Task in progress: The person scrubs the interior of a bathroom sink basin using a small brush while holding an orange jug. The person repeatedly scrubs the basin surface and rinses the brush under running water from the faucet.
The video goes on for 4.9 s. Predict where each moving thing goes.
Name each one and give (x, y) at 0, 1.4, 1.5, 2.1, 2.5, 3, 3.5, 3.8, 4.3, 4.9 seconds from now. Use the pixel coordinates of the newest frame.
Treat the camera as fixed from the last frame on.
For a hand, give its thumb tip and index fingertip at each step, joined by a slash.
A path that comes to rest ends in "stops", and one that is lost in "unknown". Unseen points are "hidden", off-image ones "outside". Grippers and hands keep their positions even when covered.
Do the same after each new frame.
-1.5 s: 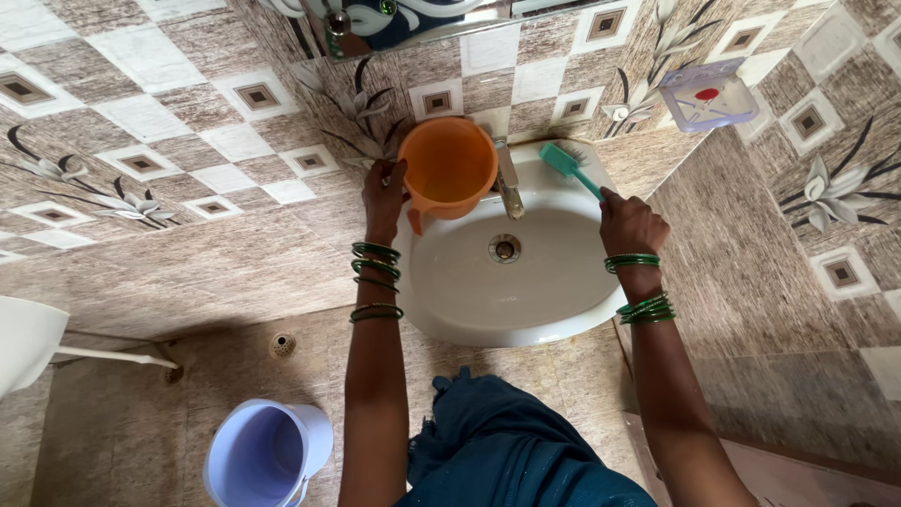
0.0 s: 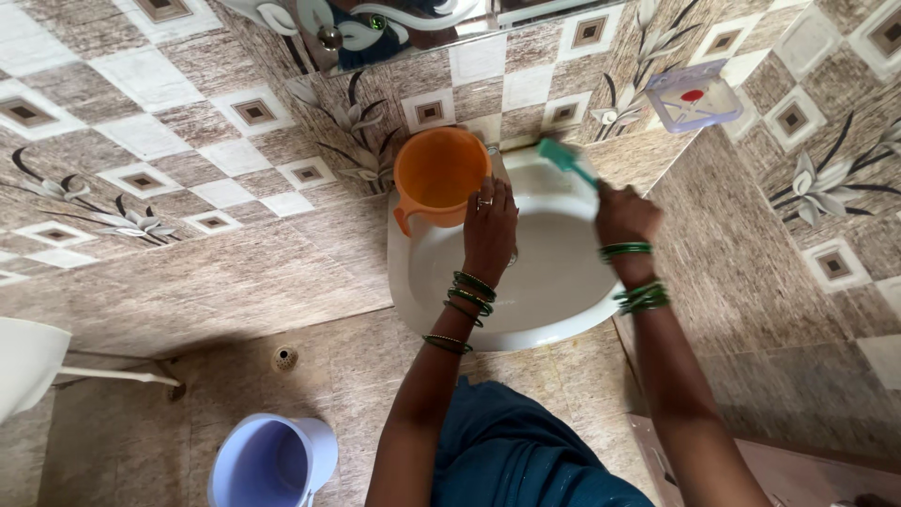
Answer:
teal scrubbing brush: (580, 170) (606, 158) (602, 167) (619, 165) (560, 159) (612, 160) (610, 164) (622, 185) (578, 163) (573, 154)
left hand: (513, 206)/(504, 180) (506, 207)/(505, 191) (506, 207)/(506, 192) (505, 208)/(503, 194) (510, 208)/(509, 191) (507, 209)/(505, 193) (506, 209)/(504, 194) (507, 206)/(505, 187) (508, 210)/(505, 192) (505, 211)/(505, 198)
right hand: (601, 189)/(597, 185) (625, 171)/(631, 185) (625, 178)/(632, 192) (636, 177)/(643, 176) (582, 179)/(588, 171) (634, 190)/(638, 174) (628, 191)/(633, 177) (645, 214)/(648, 199) (603, 192)/(601, 181) (606, 171)/(604, 172)

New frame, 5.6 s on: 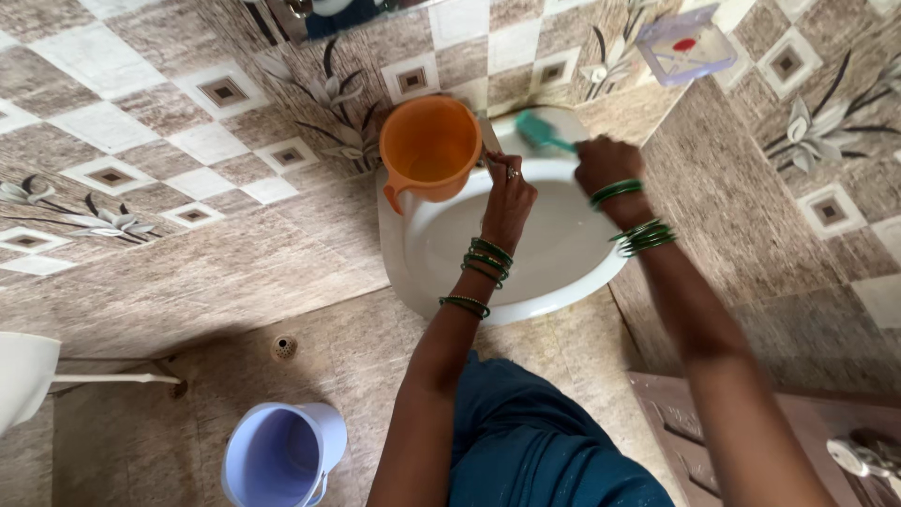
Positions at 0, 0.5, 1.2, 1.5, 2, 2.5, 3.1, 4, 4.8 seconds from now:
teal scrubbing brush: (558, 142) (563, 144) (557, 143) (596, 171) (584, 162) (583, 164) (613, 146) (611, 120) (628, 159)
right hand: (583, 157)/(578, 160) (585, 169)/(591, 171) (572, 158)/(578, 158) (610, 192)/(615, 186) (603, 188)/(606, 178) (611, 189)/(614, 168) (633, 166)/(642, 172) (624, 141)/(639, 148) (643, 179)/(655, 186)

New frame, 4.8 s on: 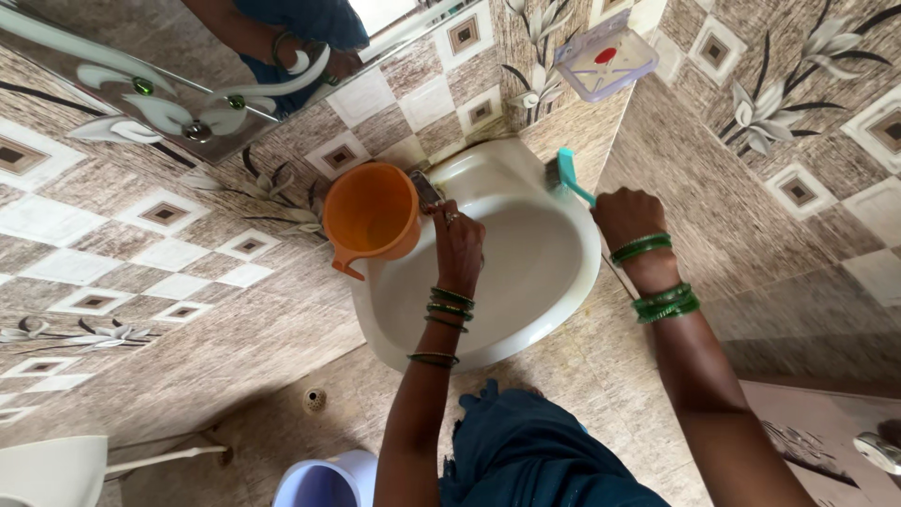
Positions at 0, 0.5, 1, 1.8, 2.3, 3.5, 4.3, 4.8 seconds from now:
teal scrubbing brush: (577, 189) (614, 225) (595, 211) (608, 270) (579, 209) (550, 232) (500, 192) (512, 203)
right hand: (594, 205)/(609, 210) (632, 251)/(644, 254) (612, 241)/(620, 227) (626, 311)/(636, 306) (588, 242)/(602, 232) (562, 260)/(574, 247) (526, 215)/(533, 216) (520, 239)/(525, 242)

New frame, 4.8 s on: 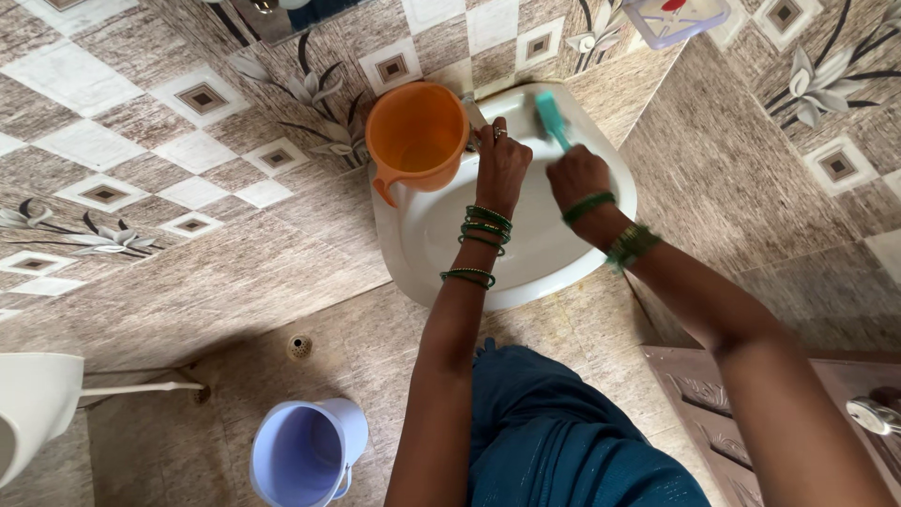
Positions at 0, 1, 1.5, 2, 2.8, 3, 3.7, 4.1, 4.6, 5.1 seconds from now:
teal scrubbing brush: (562, 137) (595, 189) (463, 218) (582, 168) (583, 169) (613, 169) (566, 167) (517, 182) (567, 163) (522, 183)
right hand: (566, 175)/(570, 180) (617, 210)/(619, 199) (509, 225)/(522, 227) (620, 182)/(607, 176) (607, 186)/(605, 181) (639, 194)/(647, 196) (593, 190)/(594, 183) (544, 197)/(524, 180) (597, 165)/(594, 164) (535, 184)/(529, 181)

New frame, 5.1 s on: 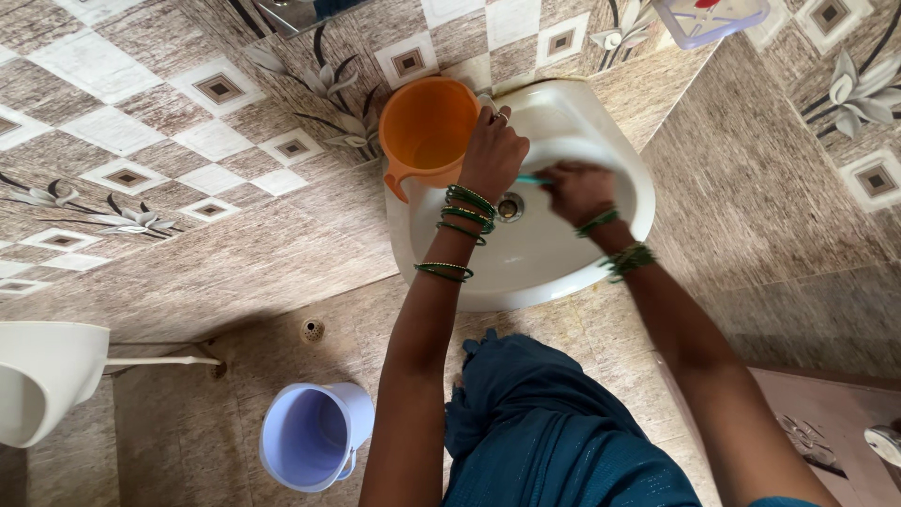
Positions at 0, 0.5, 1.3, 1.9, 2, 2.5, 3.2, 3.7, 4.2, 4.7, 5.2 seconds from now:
teal scrubbing brush: (529, 180) (505, 199) (540, 185) (563, 171) (592, 172) (525, 172) (552, 161) (588, 214) (556, 207) (520, 246) (506, 224)
right hand: (543, 182)/(536, 178) (519, 199)/(517, 199) (560, 195)/(561, 193) (591, 186)/(588, 170) (618, 192)/(624, 186) (548, 192)/(538, 167) (579, 169)/(574, 156) (612, 226)/(623, 228) (576, 217)/(582, 209) (544, 250)/(549, 254) (512, 233)/(520, 238)

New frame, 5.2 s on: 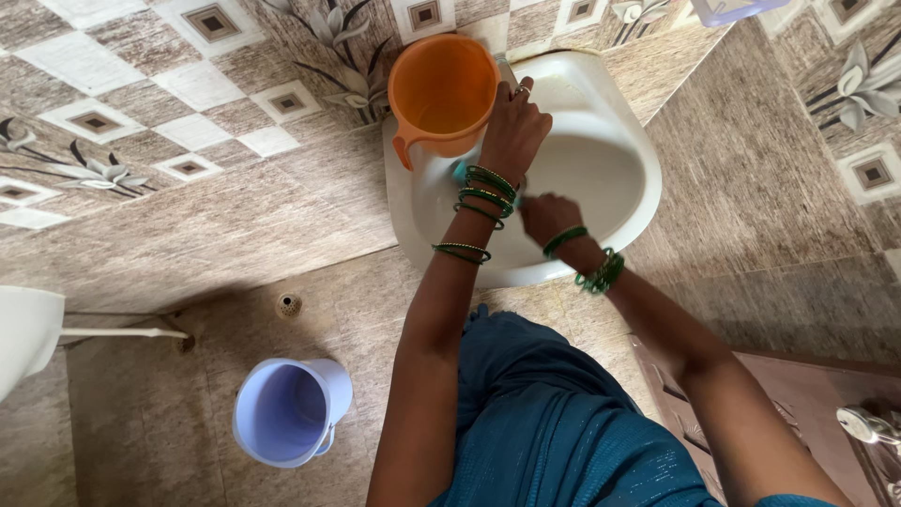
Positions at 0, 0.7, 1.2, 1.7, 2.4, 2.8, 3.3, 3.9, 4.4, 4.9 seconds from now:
teal scrubbing brush: (512, 199) (508, 245) (514, 237) (630, 139) (621, 205) (609, 190) (534, 170) (607, 132) (622, 145) (487, 190)
right hand: (518, 209)/(525, 214) (536, 248)/(534, 246) (548, 242)/(555, 245) (660, 163)/(672, 157) (648, 220)/(658, 216) (629, 201)/(646, 205) (553, 178)/(540, 167) (647, 158)/(644, 139) (652, 173)/(655, 155) (530, 191)/(528, 200)

